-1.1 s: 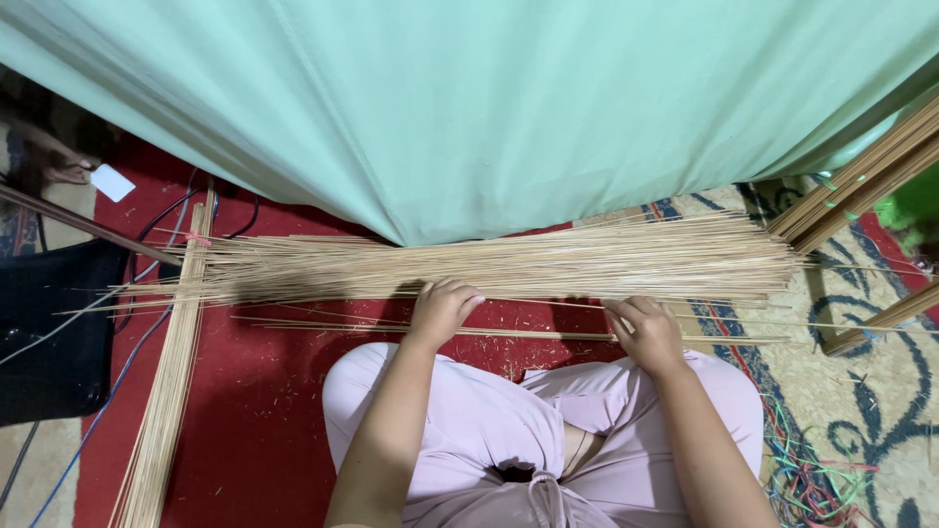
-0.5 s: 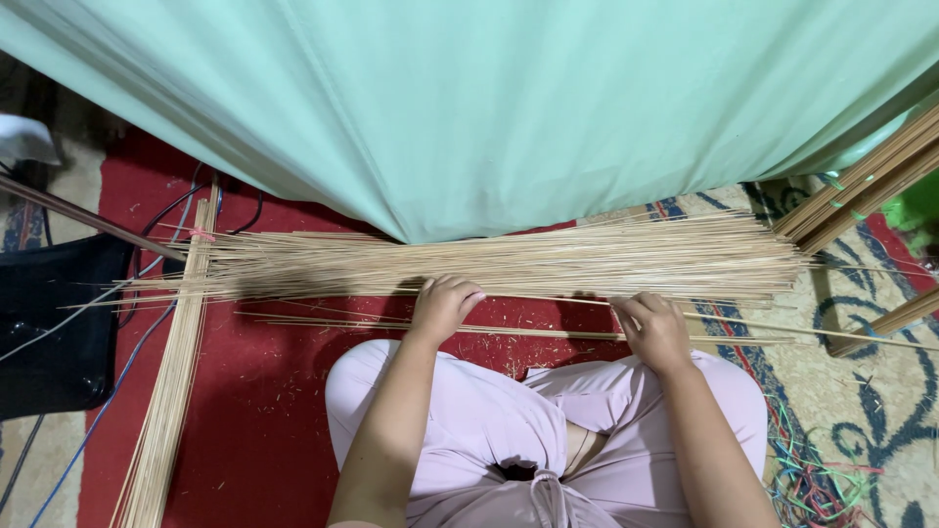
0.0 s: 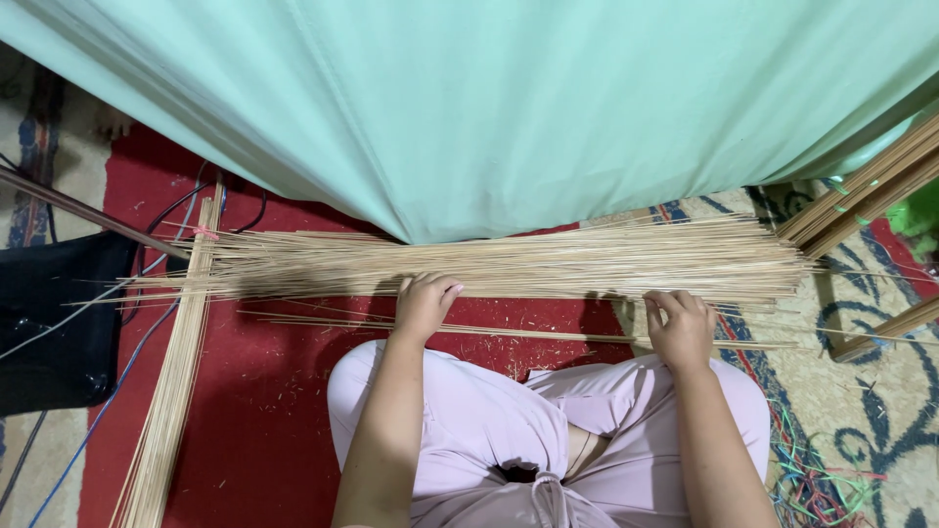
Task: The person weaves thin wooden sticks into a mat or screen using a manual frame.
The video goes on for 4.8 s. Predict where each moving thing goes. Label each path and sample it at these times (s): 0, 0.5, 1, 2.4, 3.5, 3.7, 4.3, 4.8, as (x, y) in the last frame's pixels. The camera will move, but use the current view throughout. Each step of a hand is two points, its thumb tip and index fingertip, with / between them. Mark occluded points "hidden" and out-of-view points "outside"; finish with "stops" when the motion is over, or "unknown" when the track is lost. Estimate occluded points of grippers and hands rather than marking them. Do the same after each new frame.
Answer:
thin wooden stick: (555, 296) (552, 294) (548, 307) (543, 324) hidden hidden hidden hidden
left hand: (460, 289)/(460, 287) (431, 279)/(427, 285) (482, 303)/(483, 304) (451, 323)/(455, 324) (466, 302)/(467, 292) (466, 298)/(469, 286) (470, 286)/(469, 283) (483, 274)/(475, 269)
right hand: (650, 304)/(648, 300) (650, 303)/(648, 298) (609, 320)/(598, 314) (620, 329)/(615, 329) (606, 300)/(605, 286) (602, 304)/(604, 285) (602, 292)/(602, 289) (606, 285)/(602, 275)

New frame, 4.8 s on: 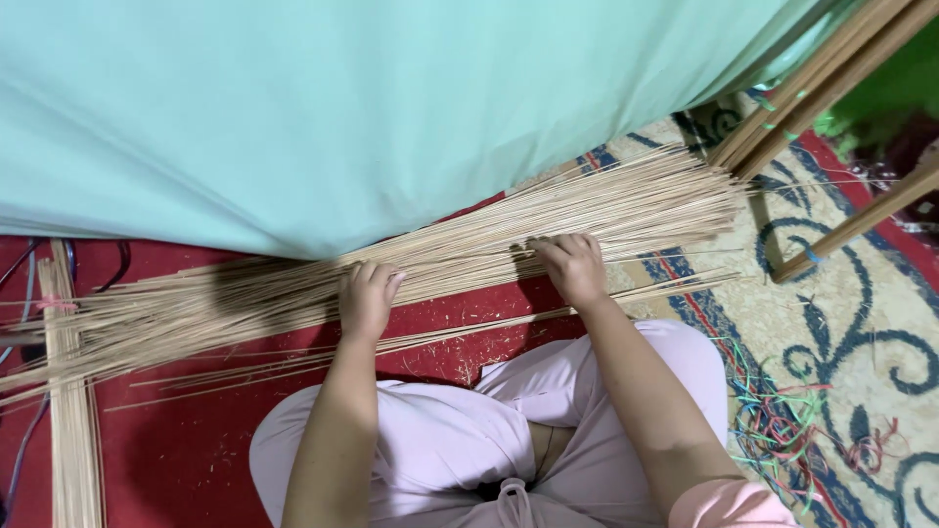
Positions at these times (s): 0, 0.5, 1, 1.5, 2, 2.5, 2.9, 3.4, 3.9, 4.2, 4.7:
thin wooden stick: (467, 257) (470, 275) (481, 304) (470, 296) (473, 307) stops
left hand: (405, 278)/(395, 273) (337, 304)/(327, 308) (420, 324)/(406, 321) (389, 315)/(376, 317) (408, 319)/(400, 324) (415, 322)/(406, 324) (418, 322)/(407, 325) stops
right hand: (542, 257)/(535, 247) (584, 268)/(583, 255) (552, 298)/(553, 293) (607, 278)/(616, 272) (546, 304)/(542, 296) (539, 304)/(537, 301) (547, 296)/(544, 295) (541, 301)/(540, 300) (544, 305)/(541, 301) (538, 307)/(537, 306) (551, 289)/(548, 288)

